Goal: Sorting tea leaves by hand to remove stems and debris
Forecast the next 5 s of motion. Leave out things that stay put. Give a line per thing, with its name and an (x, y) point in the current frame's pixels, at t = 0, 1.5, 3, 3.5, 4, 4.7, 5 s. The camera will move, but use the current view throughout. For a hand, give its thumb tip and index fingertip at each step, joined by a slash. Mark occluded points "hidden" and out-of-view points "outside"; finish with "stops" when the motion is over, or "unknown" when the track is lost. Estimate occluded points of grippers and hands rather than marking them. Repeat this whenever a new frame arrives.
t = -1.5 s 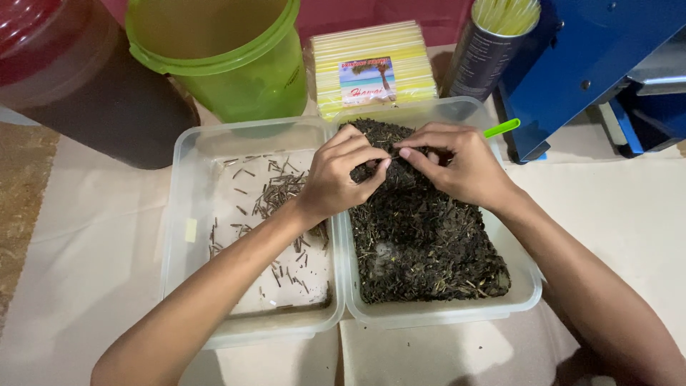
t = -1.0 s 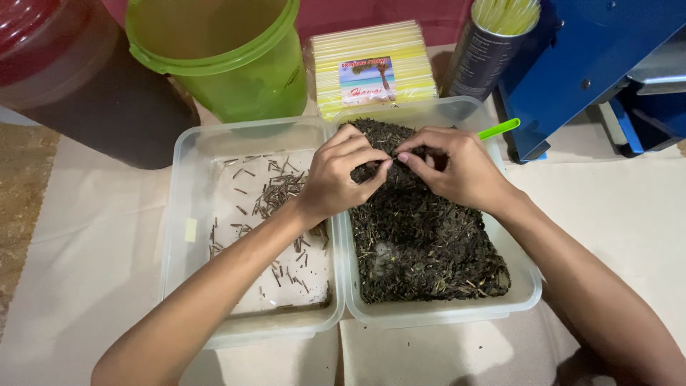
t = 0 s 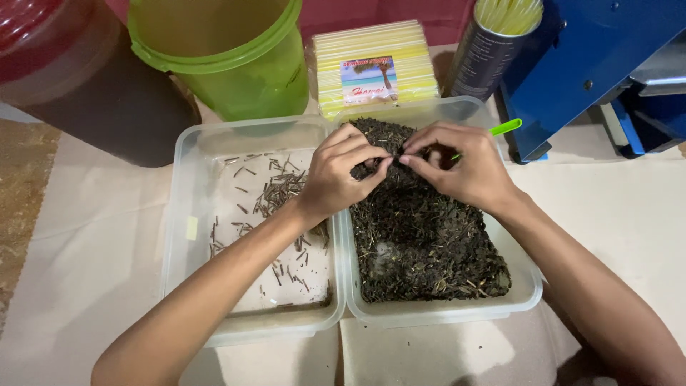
thin brown tea stem: (394, 157) (401, 168) (283, 190) hidden hidden hidden hidden
left hand: (390, 157)/(386, 161) (397, 171)/(392, 171) (298, 233)/(281, 198) (294, 193)/(283, 199) (363, 159)/(370, 133) (370, 167)/(375, 164) (369, 170)/(373, 163)
right hand: (406, 157)/(405, 153) (406, 167)/(410, 161) (304, 217)/(299, 206) (316, 169)/(308, 162) (379, 197)/(379, 191) (386, 165)/(382, 159) (387, 168)/(385, 164)

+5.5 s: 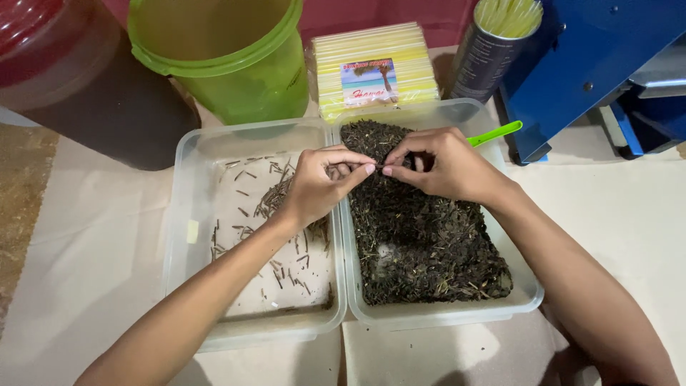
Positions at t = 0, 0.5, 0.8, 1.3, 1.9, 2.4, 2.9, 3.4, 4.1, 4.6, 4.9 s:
thin brown tea stem: (379, 165) (379, 164) (379, 163) (381, 166) (374, 161) (380, 164) (376, 163) (384, 172) (386, 178) (387, 176) (389, 174)
thin brown tea stem: hidden hidden hidden hidden hidden hidden hidden (437, 178) (393, 169) (390, 178) (390, 177)
left hand: (373, 172)/(376, 166) (371, 171)/(374, 159) (372, 168)/(373, 160) (374, 172)/(376, 164) (373, 162)/(372, 158) (376, 172)/(374, 163) (374, 169)/(374, 168) (381, 174)/(383, 172) (382, 183)/(382, 181) (384, 177)/(387, 172) (385, 179)/(386, 169)
right hand: (389, 170)/(387, 164) (391, 168)/(384, 167) (390, 168)/(383, 165) (389, 174)/(384, 172) (394, 157)/(386, 148) (390, 168)/(383, 167) (429, 142)/(427, 129) (437, 183)/(443, 180) (407, 173)/(407, 176) (396, 186)/(396, 186) (391, 186)/(392, 188)

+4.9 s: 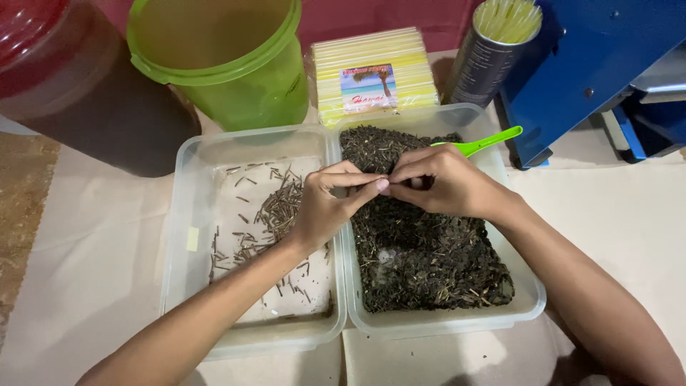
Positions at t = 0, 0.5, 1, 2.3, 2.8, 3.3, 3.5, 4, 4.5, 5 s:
green plastic spoon: (480, 144) (480, 144) (480, 144) (480, 144) (480, 144) (480, 144) (448, 158) (449, 134) (457, 129) (457, 142)
thin brown tea stem: (388, 180) (388, 183) (386, 186) (385, 179) (317, 209) hidden hidden hidden hidden hidden
thin brown tea stem: (389, 183) (389, 185) (387, 188) (387, 179) (320, 210) hidden hidden hidden hidden hidden
left hand: (384, 185)/(385, 175) (386, 185)/(384, 178) (384, 188)/(384, 183) (377, 186)/(379, 174) (314, 218)/(319, 212) (328, 194)/(327, 179) (355, 187)/(354, 161) (387, 157)/(389, 147) (384, 153)/(364, 106) (386, 154)/(379, 131)
right hand: (390, 192)/(391, 195) (393, 191)/(392, 194) (393, 191)/(389, 194) (393, 186)/(384, 176) (325, 213)/(323, 210) (370, 152)/(367, 143) (456, 142)/(466, 131) (451, 137)/(451, 123) (463, 129)/(465, 107) (437, 153)/(443, 142)

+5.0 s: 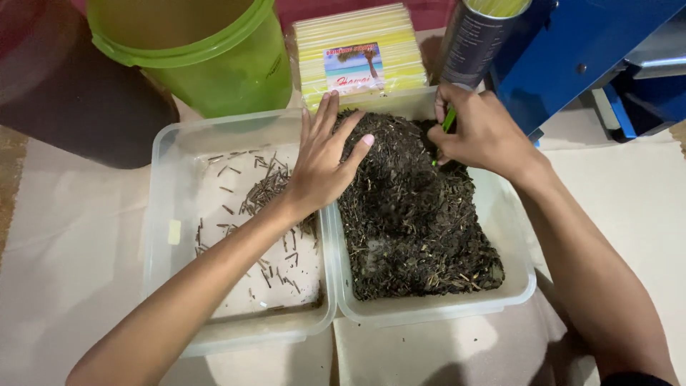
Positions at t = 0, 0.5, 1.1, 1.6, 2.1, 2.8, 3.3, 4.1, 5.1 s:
green plastic spoon: (447, 123) (441, 179) (419, 160) (396, 139) (430, 272) (373, 221) (385, 185) (454, 261) (432, 183)
left hand: (374, 138)/(367, 114) (370, 141)/(368, 117) (363, 141)/(368, 116) (339, 125)/(339, 93) (344, 124)/(347, 98) (334, 127)/(338, 93) (332, 153)/(313, 78) (338, 150)/(324, 82) (387, 170)/(377, 164)
right hand: (427, 136)/(433, 125) (452, 176)/(458, 178) (440, 153)/(429, 140) (420, 147)/(428, 135) (440, 283)/(424, 267) (401, 222)/(394, 222) (411, 191)/(403, 189) (457, 264)/(467, 258) (431, 196)/(447, 168)

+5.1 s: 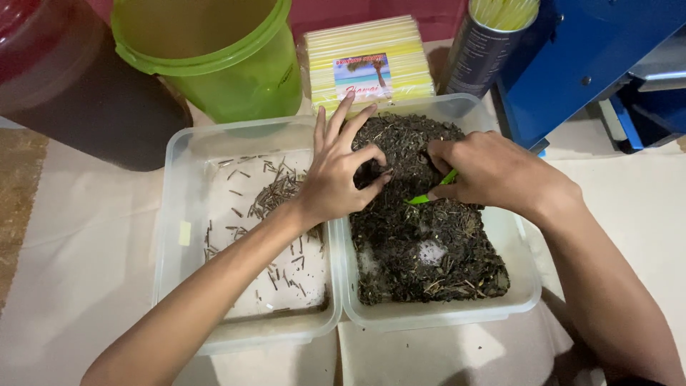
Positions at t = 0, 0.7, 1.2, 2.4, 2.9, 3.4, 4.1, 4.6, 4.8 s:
green plastic spoon: (435, 189) (451, 179) (480, 130) (456, 112) stops
thin brown tea stem: (388, 172) (382, 157) (382, 157) (374, 143) (379, 136) (377, 143) (379, 151) (380, 148) (370, 143)
thin brown tea stem: hidden hidden hidden hidden (406, 137) (395, 145) (390, 151) (388, 147) (391, 144)
left hand: (391, 175)/(382, 169) (386, 164)/(383, 158) (384, 162)/(385, 158) (370, 150)/(383, 136) (370, 154)/(381, 145) (367, 153)/(377, 137) (375, 157)/(382, 143) (375, 156)/(380, 146) (366, 144)/(372, 137)
right hand: (435, 201)/(450, 174) (467, 176)/(465, 163) (491, 122)/(500, 108) (433, 139)/(419, 139) (422, 139)/(425, 134) (416, 144)/(415, 143) (403, 150)/(409, 152) (400, 149)/(397, 148) (398, 151)/(396, 140)

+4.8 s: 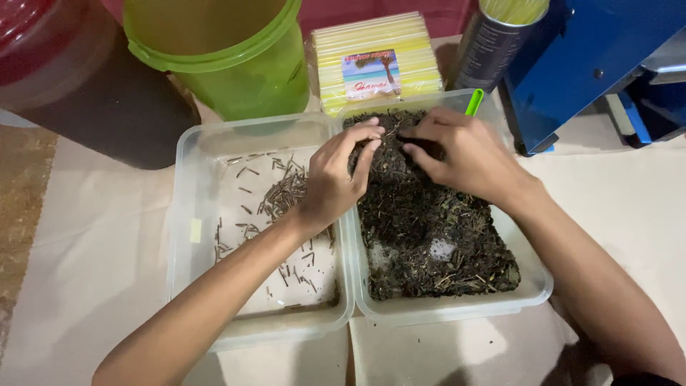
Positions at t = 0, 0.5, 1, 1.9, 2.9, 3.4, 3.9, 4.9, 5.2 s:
thin brown tea stem: (381, 139) (377, 142) (380, 143) (396, 159) (399, 157) (400, 164) (395, 166) (387, 176) (341, 184)
thin brown tea stem: (400, 142) (392, 145) (401, 142) (399, 159) (401, 157) (402, 164) (397, 165) (389, 176) (343, 184)
left hand: (376, 141)/(382, 134) (372, 144)/(376, 142) (378, 147)/(376, 145) (397, 162)/(396, 161) (394, 159)/(395, 156) (398, 165)/(395, 163) (395, 171)/(391, 171) (390, 178)/(373, 179) (340, 197)/(327, 191)
right hand: (408, 148)/(405, 137) (401, 150)/(405, 145) (408, 145)/(407, 139) (402, 161)/(401, 158) (408, 158)/(401, 152) (408, 167)/(403, 162) (403, 168)/(388, 153) (393, 176)/(387, 176) (348, 185)/(342, 186)

